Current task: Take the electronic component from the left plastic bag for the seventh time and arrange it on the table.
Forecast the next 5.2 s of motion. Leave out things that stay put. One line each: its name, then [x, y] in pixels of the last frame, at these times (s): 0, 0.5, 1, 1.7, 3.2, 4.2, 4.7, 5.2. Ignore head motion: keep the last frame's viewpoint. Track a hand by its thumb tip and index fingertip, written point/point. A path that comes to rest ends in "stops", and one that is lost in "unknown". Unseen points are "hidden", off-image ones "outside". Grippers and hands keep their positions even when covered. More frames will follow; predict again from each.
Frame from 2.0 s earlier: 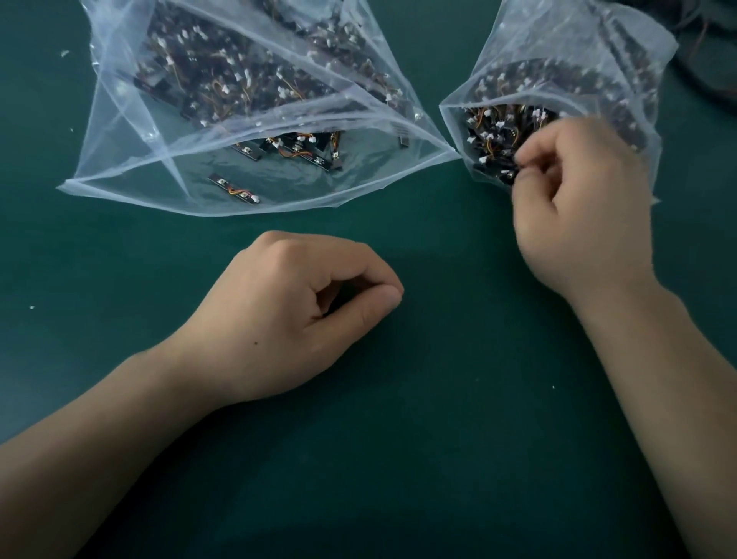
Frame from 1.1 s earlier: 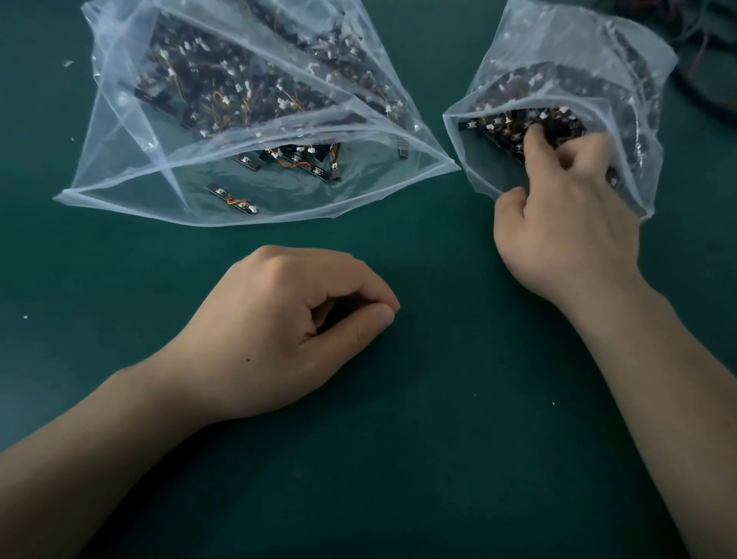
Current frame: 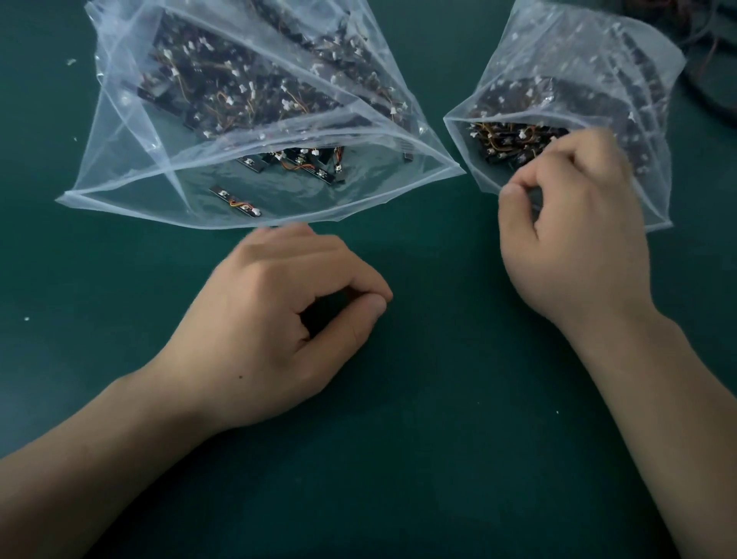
left hand: [368, 289]/[375, 292] [337, 220]/[278, 154] [345, 252]/[348, 203] [344, 262]/[360, 217] [331, 251]/[348, 246] [331, 250]/[352, 256] [331, 251]/[350, 257] [331, 251]/[347, 260]
right hand: [519, 188]/[522, 201] [444, 222]/[446, 236] [440, 225]/[436, 226] [371, 229]/[373, 181] [381, 233]/[385, 236] [371, 254]/[383, 249] [372, 251]/[384, 248] [372, 247]/[383, 251]

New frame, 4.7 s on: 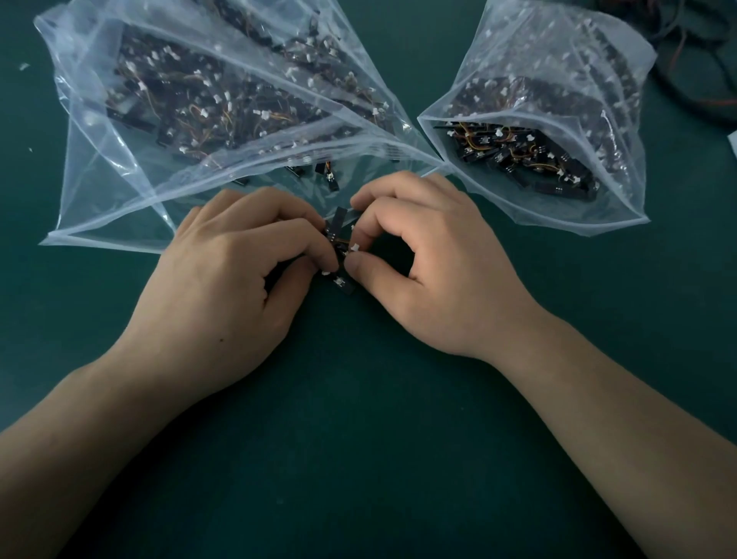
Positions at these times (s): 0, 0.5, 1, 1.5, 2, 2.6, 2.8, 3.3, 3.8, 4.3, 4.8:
black circuit strip with orange wire: hidden hidden hidden hidden hidden hidden hidden hidden hidden [411, 270] [409, 318]
left hand: [308, 260]/[328, 266] [308, 260]/[325, 268] [311, 261]/[335, 260] [313, 260]/[343, 243] [328, 273]/[329, 262] [319, 263]/[318, 256] [320, 265]/[318, 254] [314, 256]/[326, 243] [319, 267]/[343, 234] [323, 268]/[346, 256] [295, 302]/[312, 278]
right hand: [350, 258]/[363, 255] [349, 254]/[362, 257] [360, 242]/[362, 255] [371, 238]/[368, 257] [348, 261]/[361, 261] [348, 250]/[366, 258] [355, 237]/[369, 255] [341, 274]/[358, 266] [355, 257]/[342, 245] [434, 252]/[459, 279] [433, 272]/[452, 304]

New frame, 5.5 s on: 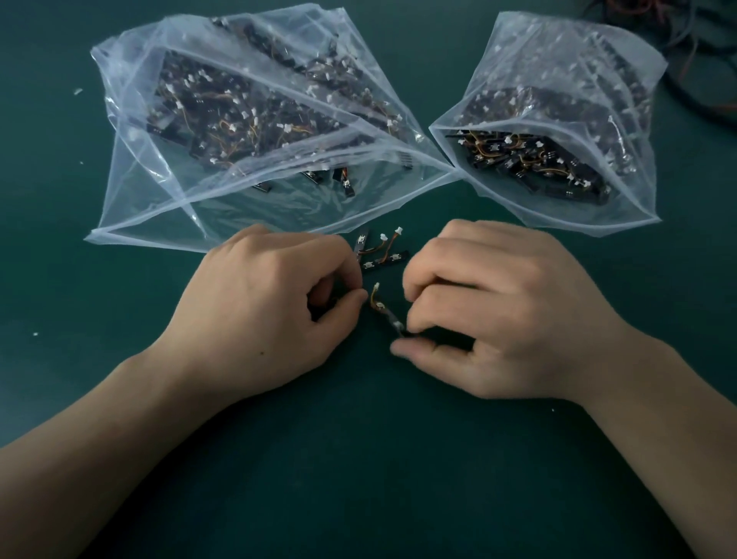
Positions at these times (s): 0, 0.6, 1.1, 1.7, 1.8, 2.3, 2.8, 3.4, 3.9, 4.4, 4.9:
black circuit strip with orange wire: [359, 247] [359, 247] [359, 247] [359, 247] [359, 247] [359, 247] [359, 255] [334, 288] [310, 319] stops
black circuit strip with orange wire: hidden [354, 297] [359, 314] [350, 308] [347, 312] [341, 322] stops
black circuit strip with orange wire: [390, 317] [395, 327] [391, 334] [386, 329] [387, 329] [385, 337] [385, 337] [385, 337] [385, 337] [385, 337] [379, 348]
black circuit strip with orange wire: [385, 262] [385, 262] [385, 262] [385, 262] [385, 262] [379, 267] [409, 285] [444, 306] [479, 326] [430, 309] [410, 321]
left hand: [356, 294]/[348, 294] [311, 304]/[366, 277] [348, 323]/[375, 298] [327, 301]/[352, 284] [330, 319]/[361, 298] [354, 291]/[351, 296] [323, 269]/[356, 271] [294, 285]/[325, 293] [365, 344]/[373, 293] [396, 356]/[391, 285] [385, 358]/[394, 309]
right hand: [393, 321]/[427, 317] [412, 313]/[390, 295] [399, 333]/[386, 310] [394, 325]/[394, 309] [390, 325]/[397, 310] [411, 271]/[399, 258] [428, 279]/[410, 268] [421, 304]/[469, 326] [486, 327]/[427, 311] [453, 296]/[440, 288] [433, 318]/[431, 321]

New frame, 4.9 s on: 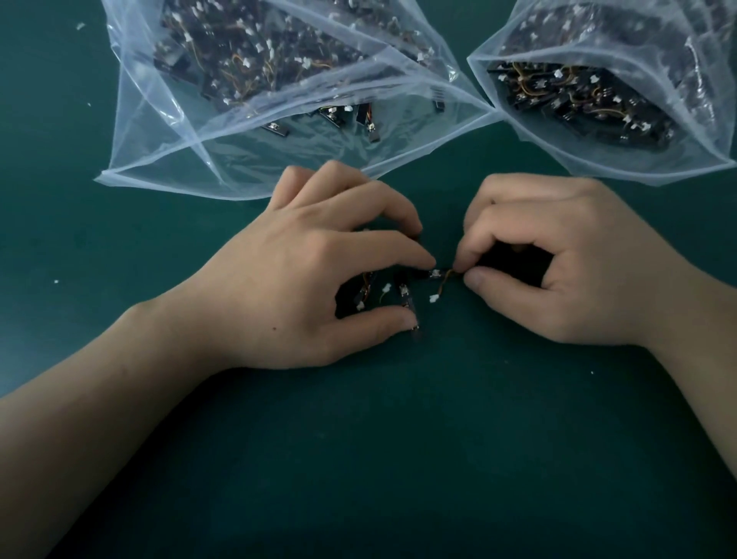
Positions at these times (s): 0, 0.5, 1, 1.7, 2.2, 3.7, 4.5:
black circuit strip with orange wire: [365, 287] [365, 287] [365, 287] [388, 290] [387, 289] [389, 283] [389, 283]
black circuit strip with orange wire: [409, 303] [405, 285] [404, 285] [404, 283] [411, 274] stops
black circuit strip with orange wire: [443, 274] [456, 263] [451, 272] [461, 278] [461, 278] [442, 274] [441, 272]
left hand: [413, 314]/[423, 264] [400, 275]/[410, 225] [362, 306]/[409, 247] [365, 254]/[399, 221] [371, 256]/[398, 230] [329, 283]/[394, 231] [346, 187]/[318, 132]
right hand: [465, 274]/[463, 277] [461, 271]/[509, 281] [453, 294]/[435, 254] [392, 305]/[389, 256] [406, 299]/[411, 258] [443, 304]/[426, 247] [444, 275]/[428, 230]

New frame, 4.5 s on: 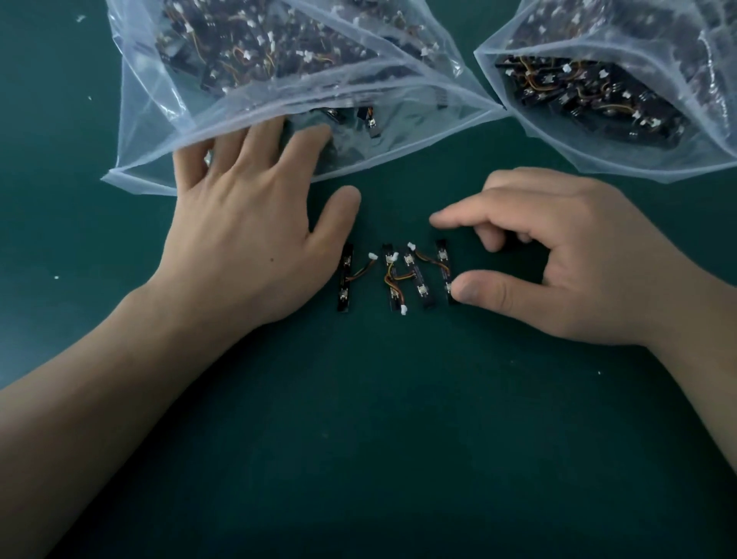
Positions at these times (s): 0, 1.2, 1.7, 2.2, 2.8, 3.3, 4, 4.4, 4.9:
black circuit strip with orange wire: hidden [412, 221] [424, 228] [482, 259] [472, 266] stops
left hand: [350, 183]/[321, 127] [392, 201]/[398, 202] unknown
right hand: [450, 272]/[433, 227] [446, 226]/[446, 202] [418, 283]/[421, 210] [486, 293]/[464, 236] [477, 305]/[449, 218] [582, 176]/[458, 196] [561, 163]/[453, 187] [578, 166]/[471, 213] [522, 176]/[463, 174]

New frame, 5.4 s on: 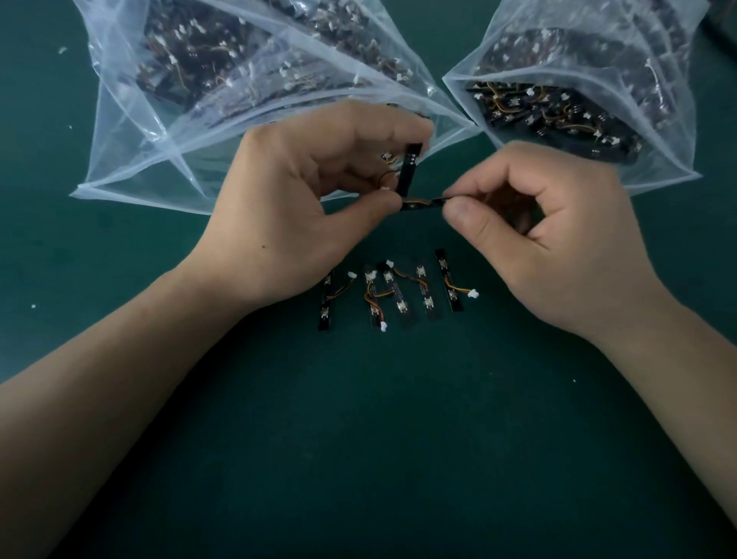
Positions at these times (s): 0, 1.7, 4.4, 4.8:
black circuit strip with orange wire: [424, 204] [436, 242] hidden [408, 256]
black circuit strip with orange wire: [409, 169] [409, 158] hidden [342, 78]
left hand: [391, 205]/[415, 142] [413, 205]/[408, 171] unknown
right hand: [451, 203]/[449, 206] [430, 280]/[430, 194] unknown

